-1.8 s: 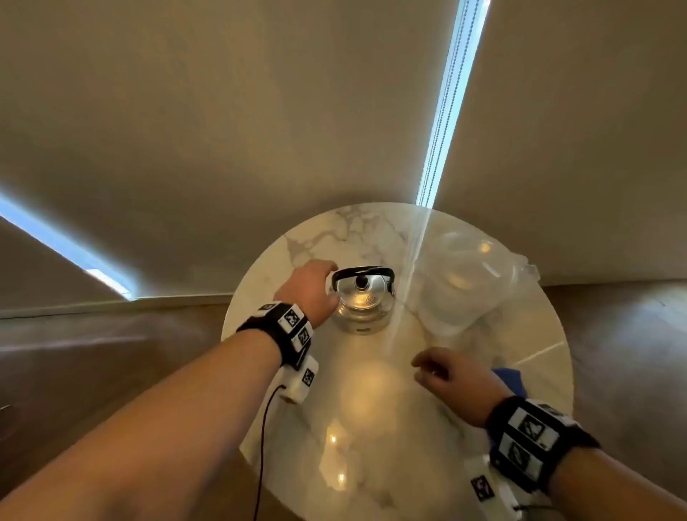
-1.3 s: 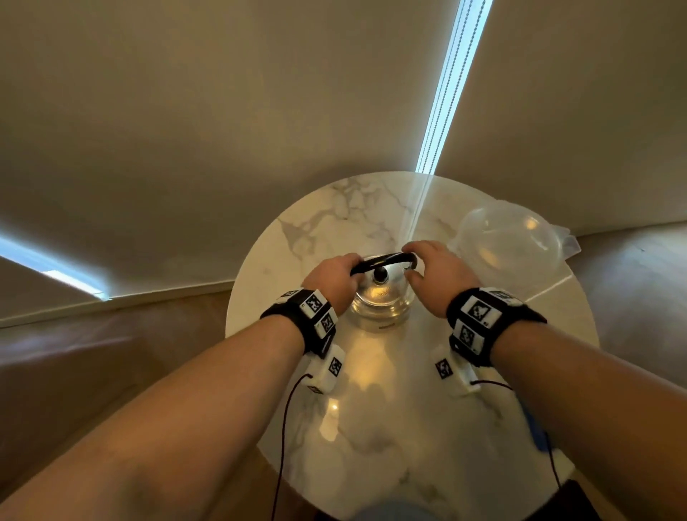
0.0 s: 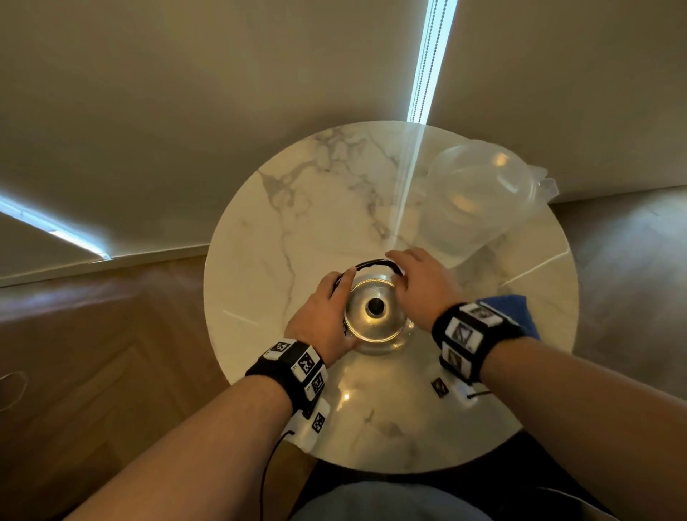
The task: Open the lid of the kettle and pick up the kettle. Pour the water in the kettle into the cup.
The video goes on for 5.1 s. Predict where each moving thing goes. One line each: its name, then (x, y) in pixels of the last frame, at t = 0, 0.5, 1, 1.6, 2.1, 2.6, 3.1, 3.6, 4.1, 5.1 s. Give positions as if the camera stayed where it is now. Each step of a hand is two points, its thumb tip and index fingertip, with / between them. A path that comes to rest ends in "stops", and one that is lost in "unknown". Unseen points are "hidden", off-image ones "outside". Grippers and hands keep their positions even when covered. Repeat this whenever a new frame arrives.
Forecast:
steel kettle lid with black knob: (376, 309) (380, 297) (411, 382) stops
clear plastic pitcher: (478, 201) (478, 201) (478, 201) (469, 206) (458, 205) (469, 219) (484, 228) (482, 318) (469, 374) (462, 375)
left hand: (367, 339)/(353, 269) (368, 334)/(352, 265) (363, 334)/(352, 263) (368, 332)/(352, 261) (381, 330)/(360, 270) (414, 320)/(404, 274) (461, 286)/(432, 253) (449, 322)/(448, 287) (402, 350)/(427, 348) (387, 343)/(409, 351)
right hand: (394, 276)/(386, 257) (386, 303)/(381, 297) (410, 387)/(411, 380) (517, 185)/(521, 180) (503, 178)/(524, 183) (545, 208)/(526, 255) (590, 232)/(555, 264) (639, 370)/(594, 401) (552, 407)/(518, 407) (504, 350)/(488, 357)

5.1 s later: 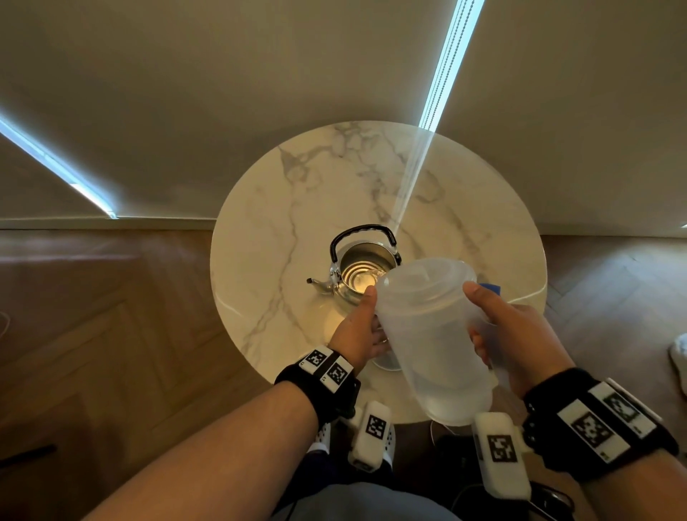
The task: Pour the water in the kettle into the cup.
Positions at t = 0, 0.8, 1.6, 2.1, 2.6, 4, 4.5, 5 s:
clear plastic pitcher: (434, 336) (432, 325) (445, 310) (453, 296) (449, 292) (443, 293) (450, 294) (449, 291)
left hand: (374, 287)/(391, 302) (369, 276)/(390, 297) (322, 323)/(330, 337) (259, 453)/(249, 462) (240, 500)/(227, 506) (244, 510)/(235, 507) (240, 510)/(243, 508) (243, 519)/(235, 517)
right hand: (469, 282)/(457, 303) (463, 259)/(454, 296) (460, 248)/(464, 289) (464, 238)/(471, 271) (457, 233)/(470, 266) (438, 230)/(455, 260) (442, 230)/(459, 260) (441, 227)/(457, 255)

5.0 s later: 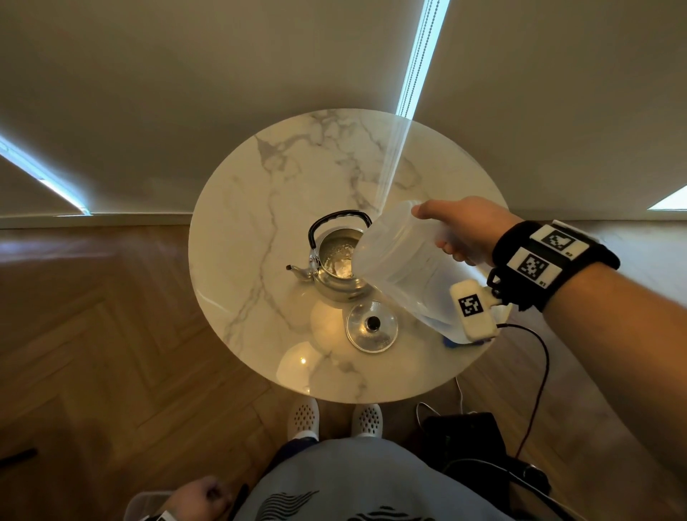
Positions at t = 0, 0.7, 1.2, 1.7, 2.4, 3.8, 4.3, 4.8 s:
right hand: (412, 208)/(429, 235) (411, 206)/(427, 234) (410, 203)/(428, 231) (409, 199)/(425, 226) (409, 202)/(428, 227) (405, 202)/(427, 227) (402, 203)/(422, 229) (403, 201)/(424, 221)

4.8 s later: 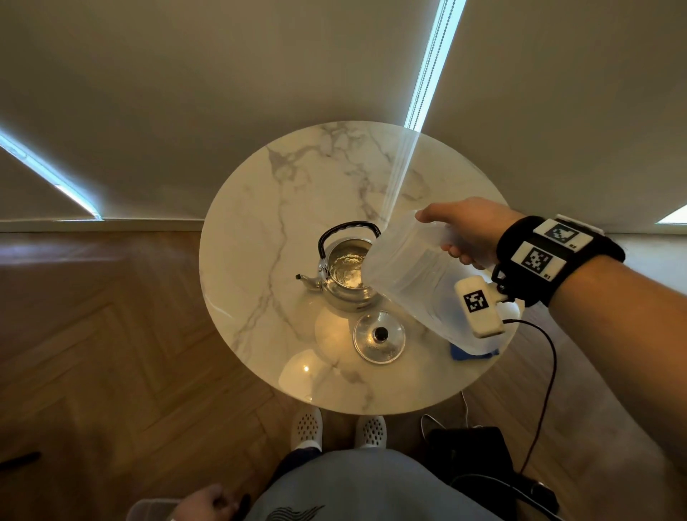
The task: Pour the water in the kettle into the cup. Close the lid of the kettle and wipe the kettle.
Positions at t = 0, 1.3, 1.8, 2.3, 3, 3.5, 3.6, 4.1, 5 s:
clear plastic pitcher: (434, 279) hidden hidden hidden (446, 269) (467, 207) (462, 200) (456, 194) (456, 195)

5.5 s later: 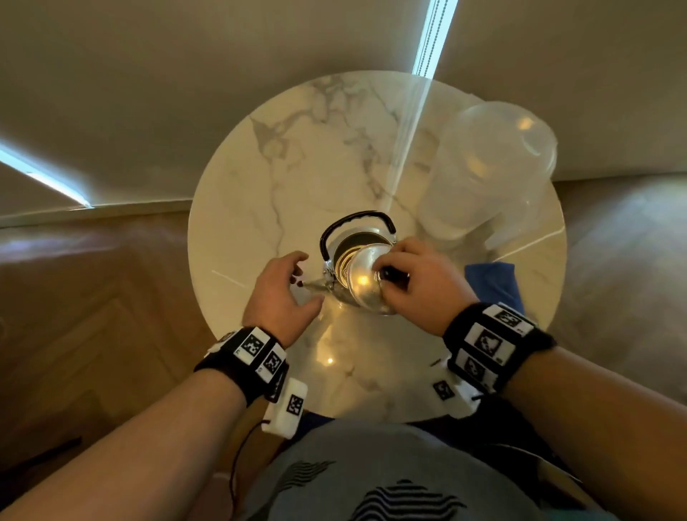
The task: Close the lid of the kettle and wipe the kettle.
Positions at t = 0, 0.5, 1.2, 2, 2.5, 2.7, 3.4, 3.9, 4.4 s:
steel kettle lid with black knob: (380, 277) (360, 259) stops
blue cloth: (496, 290) (496, 290) (496, 290) (493, 314) (441, 326) (425, 340) (397, 242) (391, 263) (354, 236)
left hand: (324, 297)/(307, 256) (345, 282)/(337, 230) (335, 286)/(338, 254) (450, 353)/(454, 337) (419, 312)/(421, 287) (400, 310)/(404, 283) (358, 285)/(345, 228) (358, 290)/(341, 240) (352, 276)/(332, 228)
right hand: (384, 285)/(375, 270) (356, 269)/(358, 259) (385, 265)/(381, 250) (482, 299)/(492, 297) (450, 332)/(428, 297) (422, 329)/(397, 302) (402, 256)/(398, 221) (402, 299)/(378, 256) (348, 261)/(350, 254)

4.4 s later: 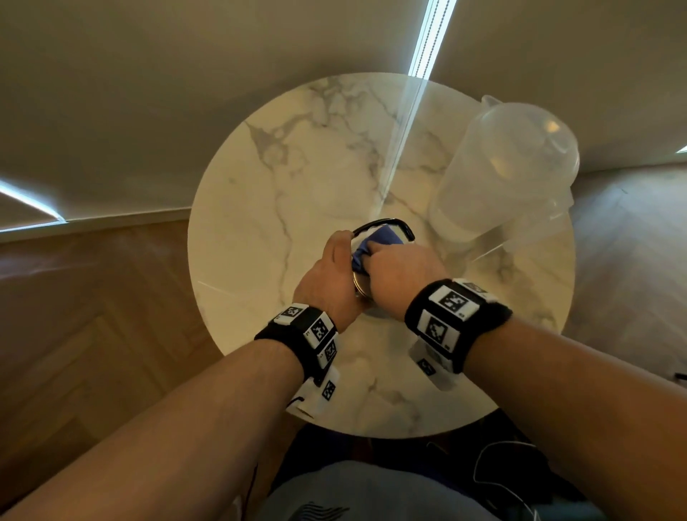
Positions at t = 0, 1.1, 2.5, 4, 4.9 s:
steel kettle with black handle: (378, 271) (387, 270) (384, 274) (386, 275) (392, 276)
steel kettle lid with black knob: (365, 274) (365, 274) (365, 274) (386, 271) (394, 270)
blue cloth: (376, 245) (380, 290) (426, 325) (384, 335) (436, 270)
left hand: (375, 287)/(350, 238) (366, 287)/(365, 258) (370, 299)/(362, 228) (349, 264)/(365, 226) (398, 247)/(389, 225)
right hand: (370, 271)/(370, 263) (395, 339)/(371, 293) (427, 329)/(417, 283) (394, 358)/(376, 333) (433, 254)/(420, 235)

